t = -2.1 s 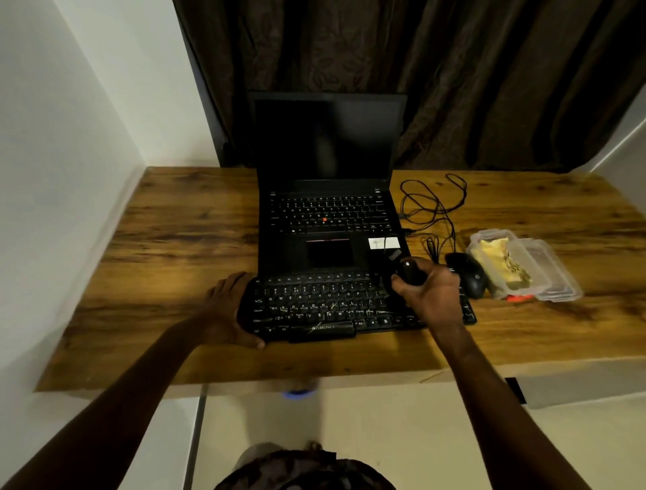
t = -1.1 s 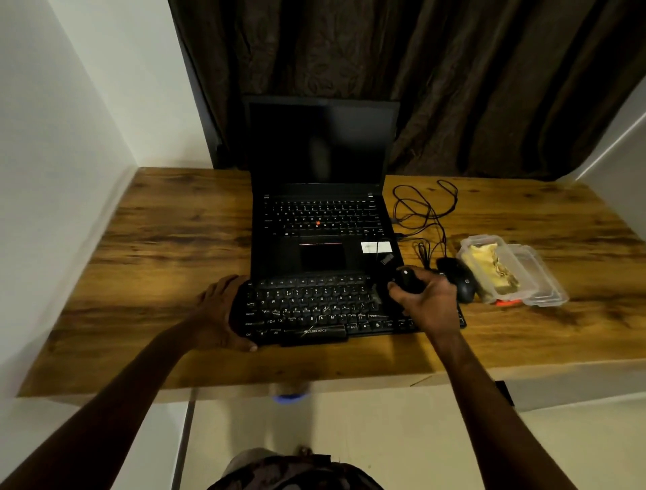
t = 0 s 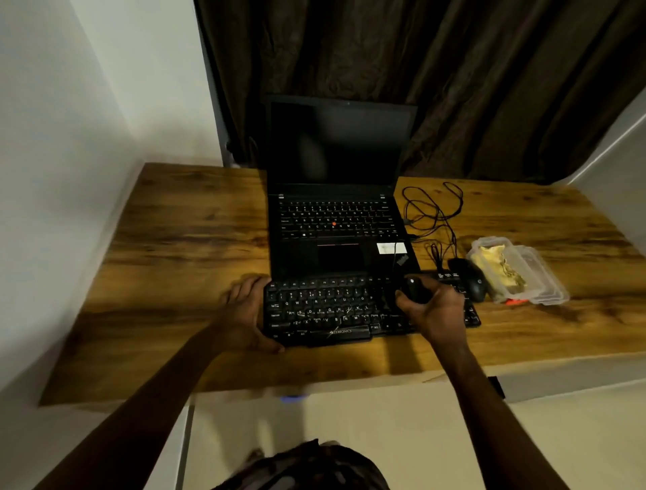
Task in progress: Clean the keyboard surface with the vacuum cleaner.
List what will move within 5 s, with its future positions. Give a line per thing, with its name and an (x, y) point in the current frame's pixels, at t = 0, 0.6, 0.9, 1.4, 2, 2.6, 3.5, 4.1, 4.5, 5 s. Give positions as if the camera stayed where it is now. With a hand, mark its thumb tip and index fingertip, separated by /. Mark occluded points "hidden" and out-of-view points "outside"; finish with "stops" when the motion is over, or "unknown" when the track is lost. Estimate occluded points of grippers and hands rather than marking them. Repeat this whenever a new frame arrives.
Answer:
small black handheld vacuum with brush: (412, 289) (403, 294) (371, 293) (350, 295) (338, 293) (317, 293) (324, 294) (318, 300) stops
right hand: (395, 295)/(401, 284) (388, 297)/(394, 288) (355, 298)/(358, 290) (336, 301)/(339, 298) (323, 298)/(326, 292) (301, 300)/(303, 295) (307, 301)/(310, 296) (303, 308)/(307, 306) stops

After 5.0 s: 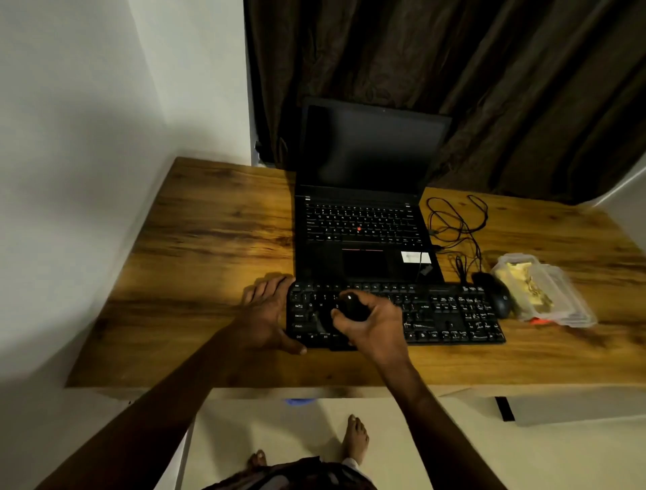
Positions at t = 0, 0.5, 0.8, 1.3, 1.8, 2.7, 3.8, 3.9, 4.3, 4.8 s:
small black handheld vacuum with brush: (349, 307) (313, 312) (337, 307) (354, 304) (376, 304) (378, 307) (435, 310) (453, 312) (439, 309) (408, 314)
right hand: (333, 313)/(334, 305) (300, 321)/(301, 309) (320, 315)/(323, 306) (338, 310)/(341, 308) (359, 311)/(362, 307) (361, 314)/(363, 307) (417, 316)/(422, 302) (434, 316)/(441, 304) (420, 316)/(426, 305) (392, 320)/(396, 315)

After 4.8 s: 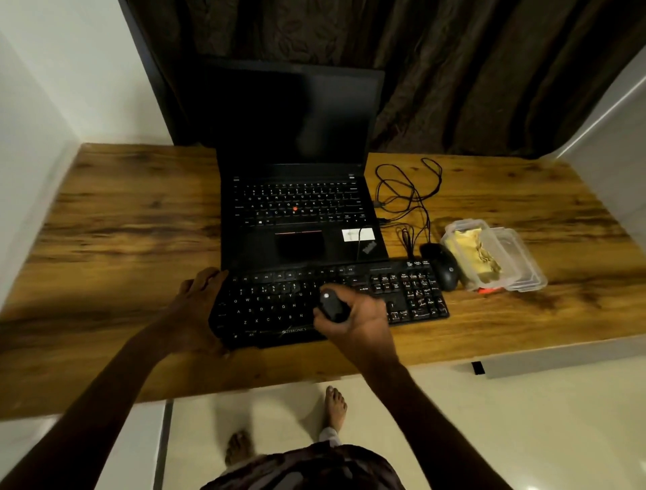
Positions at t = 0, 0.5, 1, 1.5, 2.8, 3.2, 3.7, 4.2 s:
small black handheld vacuum with brush: (332, 304) (398, 287) (366, 263) (343, 272) (314, 271) (291, 294) (243, 302) (239, 314)
left hand: (229, 361)/(226, 268) (230, 360)/(225, 267) (231, 363)/(224, 270) (230, 362)/(225, 270) (231, 355)/(221, 264) (226, 358)/(210, 269) stops
right hand: (314, 312)/(319, 307) (379, 293)/(383, 279) (363, 274)/(353, 250) (343, 281)/(328, 260) (311, 282)/(300, 260) (284, 305)/(278, 279) (226, 308)/(235, 290) (221, 319)/(235, 302)

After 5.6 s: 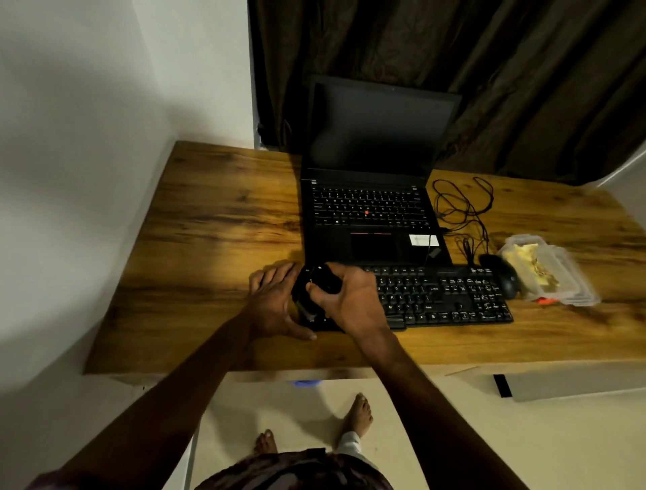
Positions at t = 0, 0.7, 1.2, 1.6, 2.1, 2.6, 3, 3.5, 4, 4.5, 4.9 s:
small black handheld vacuum with brush: (320, 283) (362, 298) (387, 302) (399, 301) (396, 303) (378, 309) (455, 304) (441, 307) (486, 308) (513, 307) (496, 307)
left hand: (317, 336)/(301, 259) (316, 336)/(302, 259) (316, 337)/(303, 258) (334, 333)/(320, 255) (343, 332)/(336, 256) (345, 335)/(341, 256) (375, 334)/(364, 256) (397, 337)/(387, 259) (403, 337)/(393, 257) (418, 335)/(403, 256) (428, 333)/(421, 256)
right hand: (311, 284)/(313, 277) (348, 301)/(359, 285) (373, 303)/(379, 292) (384, 305)/(392, 291) (380, 308)/(386, 292) (365, 316)/(366, 300) (444, 306)/(452, 290) (428, 312)/(432, 295) (472, 309)/(478, 297) (497, 307)/(506, 297) (482, 310)/(487, 294)

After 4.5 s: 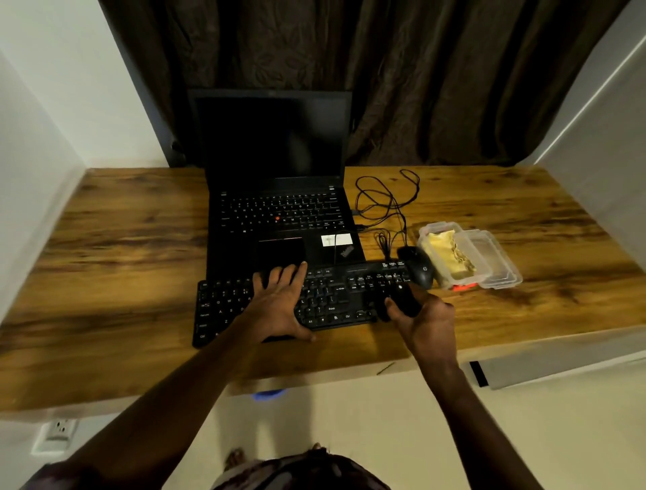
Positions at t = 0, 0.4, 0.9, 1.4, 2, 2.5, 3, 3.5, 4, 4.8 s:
small black handheld vacuum with brush: (403, 299) (383, 301) (386, 294) (387, 295) (385, 297) (380, 301) (423, 294) (444, 294) (443, 291) (406, 279)
left hand: (317, 339)/(303, 259) (330, 335)/(321, 257) (340, 334)/(326, 256) (340, 334)/(324, 256) (339, 334)/(324, 255) (339, 336)/(323, 255) (339, 335)/(325, 256) (354, 333)/(339, 255) stops
right hand: (386, 302)/(399, 289) (368, 306)/(376, 289) (369, 298)/(376, 281) (378, 297)/(383, 285) (367, 300)/(373, 287) (363, 304)/(372, 289) (406, 296)/(416, 280) (428, 296)/(436, 291) (428, 294)/(435, 281) (389, 286)/(398, 271)

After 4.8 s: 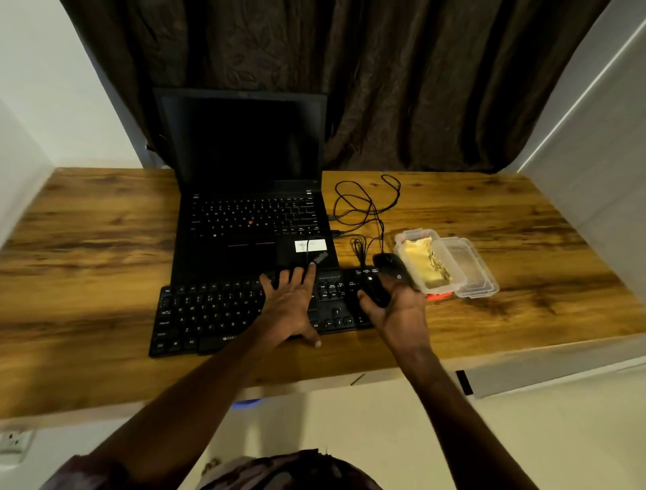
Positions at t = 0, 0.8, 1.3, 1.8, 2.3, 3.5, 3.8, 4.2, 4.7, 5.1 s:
small black handheld vacuum with brush: (374, 288) (380, 276) (379, 275) (379, 279) (382, 279) (377, 269) (384, 276) (386, 277) (392, 267) (398, 280)
left hand: (322, 344)/(312, 261) (323, 343)/(311, 260) (322, 343)/(311, 261) (323, 343)/(311, 260) (322, 344)/(312, 262) (343, 341)/(324, 267) stops
right hand: (357, 295)/(368, 280) (365, 279)/(374, 266) (358, 279)/(372, 273) (360, 289)/(377, 278) (368, 286)/(377, 275) (376, 277)/(373, 255) (384, 285)/(381, 262) (385, 286)/(381, 264) (391, 275)/(388, 253) (401, 290)/(394, 267)

